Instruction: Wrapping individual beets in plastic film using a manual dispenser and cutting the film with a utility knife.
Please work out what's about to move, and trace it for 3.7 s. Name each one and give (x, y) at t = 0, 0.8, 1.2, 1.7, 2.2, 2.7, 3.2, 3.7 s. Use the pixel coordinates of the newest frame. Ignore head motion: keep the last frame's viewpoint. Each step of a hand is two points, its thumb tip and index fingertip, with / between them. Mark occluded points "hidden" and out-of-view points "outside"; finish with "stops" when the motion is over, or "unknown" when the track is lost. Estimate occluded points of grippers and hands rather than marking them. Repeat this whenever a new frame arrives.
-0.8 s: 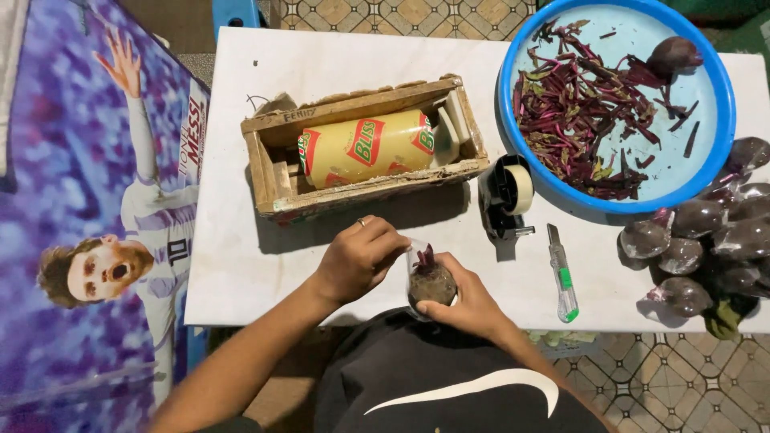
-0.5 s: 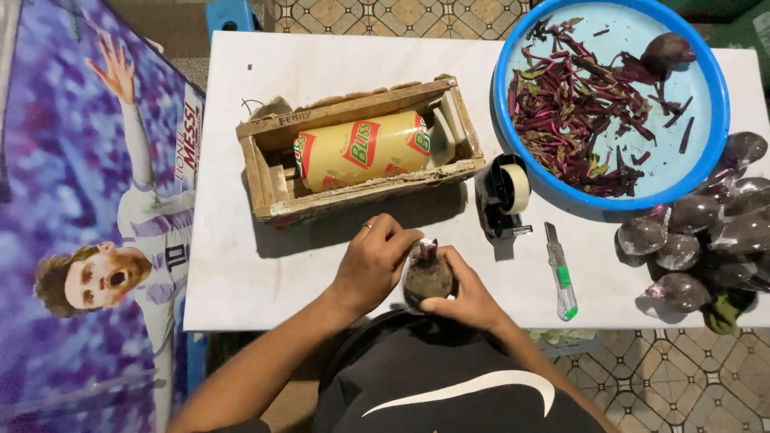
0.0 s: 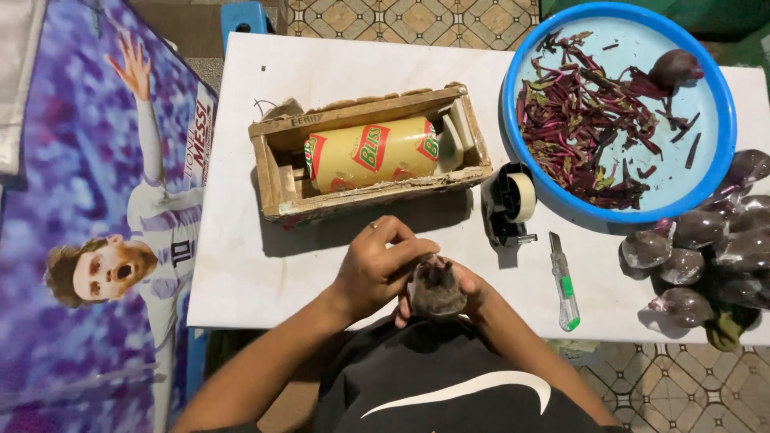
beet in clear plastic film: (436, 291) (431, 285) (419, 279) (420, 278) (412, 260) (426, 232) (447, 221) (514, 217)
left hand: (429, 252)/(435, 250) (421, 241)/(425, 247) (414, 231)/(423, 238) (414, 242)/(417, 238) (407, 219)/(397, 228) (422, 228)/(424, 224) (454, 221)/(427, 189) (518, 217)/(512, 199)
right hand: (459, 290)/(408, 262) (462, 260)/(405, 268) (461, 254)/(428, 242) (470, 272)/(430, 250) (404, 288)/(414, 235) (406, 240)/(435, 213) (428, 230)/(465, 207) (502, 232)/(536, 205)

